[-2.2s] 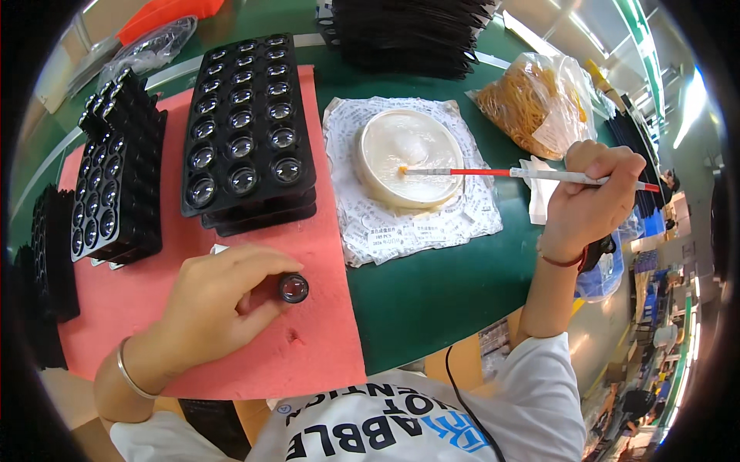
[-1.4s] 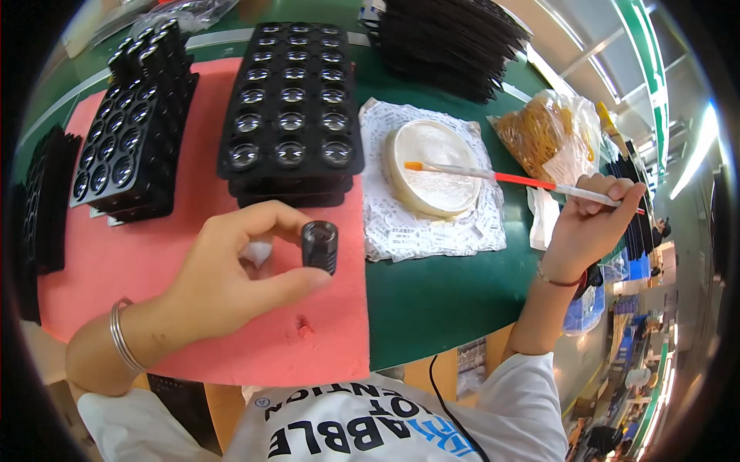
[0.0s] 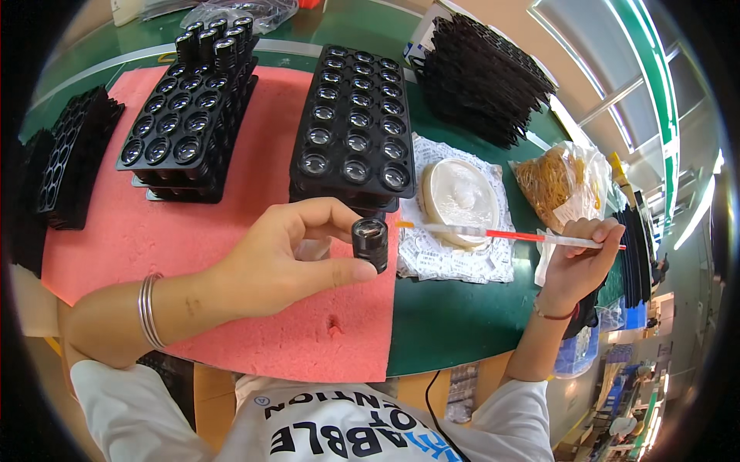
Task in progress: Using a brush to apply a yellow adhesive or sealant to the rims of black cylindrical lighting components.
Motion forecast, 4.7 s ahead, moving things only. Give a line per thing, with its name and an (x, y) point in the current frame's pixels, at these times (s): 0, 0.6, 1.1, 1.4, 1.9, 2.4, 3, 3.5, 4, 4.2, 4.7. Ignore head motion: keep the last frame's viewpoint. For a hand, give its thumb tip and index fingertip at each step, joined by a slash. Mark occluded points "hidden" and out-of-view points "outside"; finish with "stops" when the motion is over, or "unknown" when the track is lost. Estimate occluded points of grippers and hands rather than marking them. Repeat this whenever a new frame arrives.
red and white brush: (515, 236) (498, 249) (506, 241) (519, 238) (515, 247) (518, 248) (559, 208) (601, 239) (604, 271) (601, 269) (589, 263)
black perforated tray cover: (357, 120) (357, 120) (357, 120) (357, 120) (357, 120) (357, 120) (357, 120) (339, 118) (519, 35) (520, 44) (495, 48)
black cylindrical lens: (370, 244) (366, 243) (373, 247) (380, 293) (181, 48) (200, 51) hidden hidden hidden hidden hidden
left hand: (368, 274)/(372, 242) (366, 276)/(357, 245) (367, 277)/(379, 244) (355, 327)/(369, 282) (186, 59)/(182, 48) (200, 65)/(185, 56) (336, 68)/(291, 18) (405, 119)/(334, 64) (523, 60)/(530, 6) (519, 70)/(526, 35) (514, 98)/(512, 68)
right hand: (623, 227)/(598, 238) (620, 235)/(592, 245) (615, 219)/(592, 235) (615, 213)/(598, 229) (615, 213)/(599, 230) (617, 217)/(598, 233) (647, 258)/(627, 258) (651, 295)/(630, 275) (652, 312)/(634, 297) (650, 304)/(630, 290) (651, 295)/(624, 281)

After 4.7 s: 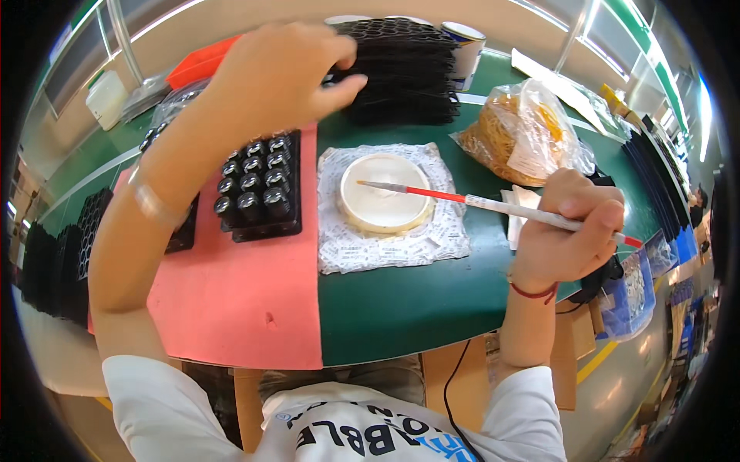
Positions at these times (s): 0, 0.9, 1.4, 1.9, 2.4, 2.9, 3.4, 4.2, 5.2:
red and white brush: (495, 204) (452, 198) (455, 205) (464, 189) (414, 219) (406, 226) (421, 223) (438, 185) (444, 196)
black cylindrical lens: (225, 209) (222, 210) (266, 281) (271, 280) (266, 252) (269, 252) (271, 254) (114, 121) (143, 159)
left hand: (348, 83)/(335, 59) (226, 227)/(213, 207) (263, 295)/(262, 268) (268, 297)/(270, 271) (265, 273)/(267, 262) (266, 274)/(268, 263) (263, 272)/(277, 252) (125, 118)/(118, 105) (145, 159)/(135, 162)
right hand: (622, 214)/(574, 210) (567, 211)/(522, 199) (569, 213)/(525, 209) (573, 145)/(540, 172) (534, 145)/(503, 176) (522, 153)/(496, 185) (534, 147)/(509, 181) (550, 128)/(527, 153) (535, 126)/(519, 155)

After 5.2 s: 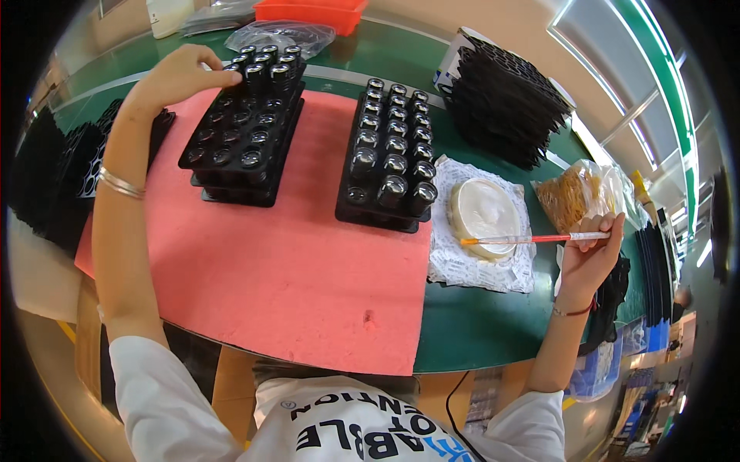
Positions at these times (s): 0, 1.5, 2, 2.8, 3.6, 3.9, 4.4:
red and white brush: (539, 239) (568, 250) (564, 252) (544, 240) (548, 240) (550, 240) (541, 246)
black cylindrical lens: (364, 162) (396, 282) (409, 319) (443, 224) (451, 229) (451, 229) (445, 223)
left hand: (233, 76)/(213, 74) (385, 293)/(382, 268) (395, 323)/(399, 299) (452, 244)/(431, 234) (455, 241)/(451, 229) (451, 239)/(454, 229) (452, 247)/(439, 226)
right hand: (622, 216)/(606, 232) (644, 268)/(614, 266) (643, 254)/(612, 262) (639, 234)/(616, 240) (639, 235)/(618, 244) (641, 235)/(621, 244) (637, 233)/(615, 244)

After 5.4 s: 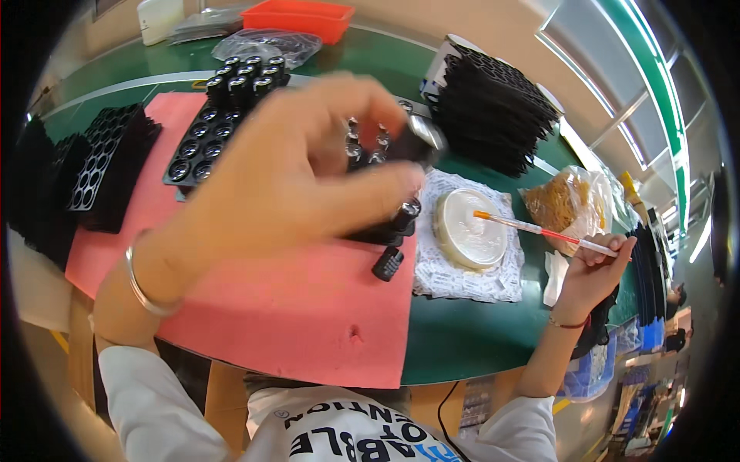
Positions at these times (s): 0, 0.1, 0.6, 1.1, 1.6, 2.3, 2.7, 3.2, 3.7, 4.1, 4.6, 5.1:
red and white brush: (552, 234) (549, 235) (542, 243) (538, 245) (543, 240) (558, 258) (545, 235) (526, 241) (529, 241) (530, 233) (527, 249) (529, 248)
black cylindrical lens: (416, 143) (351, 98) (251, 105) stops
black cylindrical lens: (387, 263) (387, 263) (387, 263) (387, 263) (387, 263) (401, 277) (420, 250) (417, 226) (421, 228) (434, 243) (425, 232) (429, 244)
left hand: (396, 183)/(393, 139) (339, 123)/(329, 85) (244, 114)/(232, 100) (250, 112)/(222, 104) (384, 289)/(360, 265) (393, 292)/(384, 272) (419, 257)/(412, 269) (414, 237)/(405, 248) (414, 239)/(421, 240) (431, 257)/(439, 259) (423, 252)/(420, 242) (429, 268)/(436, 258)
right hand: (634, 240)/(614, 251) (632, 240)/(613, 252) (626, 236)/(607, 249) (626, 237)/(607, 250) (634, 247)/(611, 253) (633, 261)/(604, 267) (629, 237)/(608, 246) (628, 245)/(603, 253) (630, 249)/(605, 254) (625, 245)/(603, 251) (632, 246)/(607, 254) (627, 240)/(603, 249)

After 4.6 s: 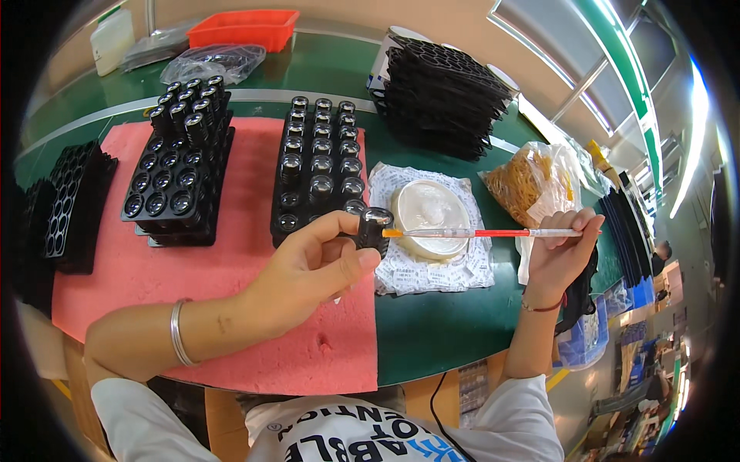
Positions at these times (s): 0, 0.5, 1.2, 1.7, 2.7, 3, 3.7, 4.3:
red and white brush: (491, 233) (494, 231) (510, 208) (507, 200) (508, 209) (508, 212) stops
black cylindrical lens: (375, 232) (380, 245) (359, 209) (164, 18) (174, 129) (174, 126) (180, 126) (175, 129)
left hand: (373, 254)/(371, 243) (381, 270)/(389, 258) (357, 242)/(365, 210) (159, 31)/(182, 39) (172, 149)/(153, 150) stops

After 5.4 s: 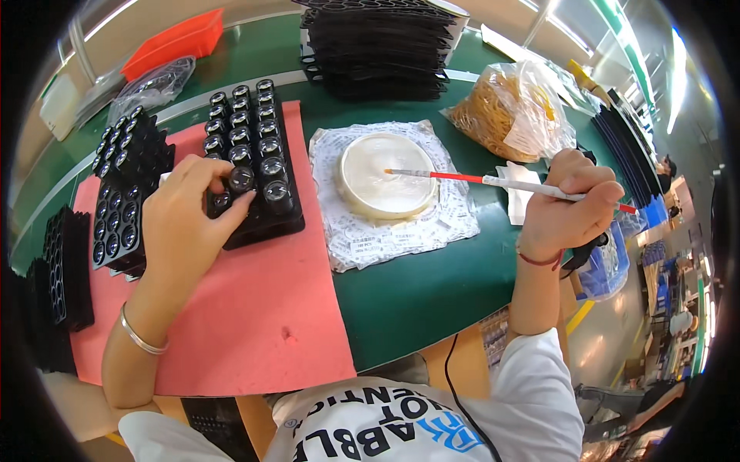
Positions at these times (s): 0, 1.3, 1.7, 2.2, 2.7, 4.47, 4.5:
red and white brush: (509, 184) (472, 158) (477, 152) (467, 149) (429, 201) (429, 210) (429, 210)
black cylindrical lens: (240, 180) (289, 257) (290, 257) (285, 256) (284, 243) stops
left hand: (239, 199)/(223, 180) (288, 279)/(288, 254) (285, 280)/(285, 252) (282, 277)/(283, 247) (279, 268)/(279, 250) (282, 274)/(279, 247) (281, 274)/(279, 247)
right hand: (614, 193)/(573, 192) (593, 129)/(566, 148) (596, 139)/(561, 153) (594, 131)/(562, 145) (574, 138)/(540, 161) (583, 163)/(548, 175) (583, 162)/(547, 174)

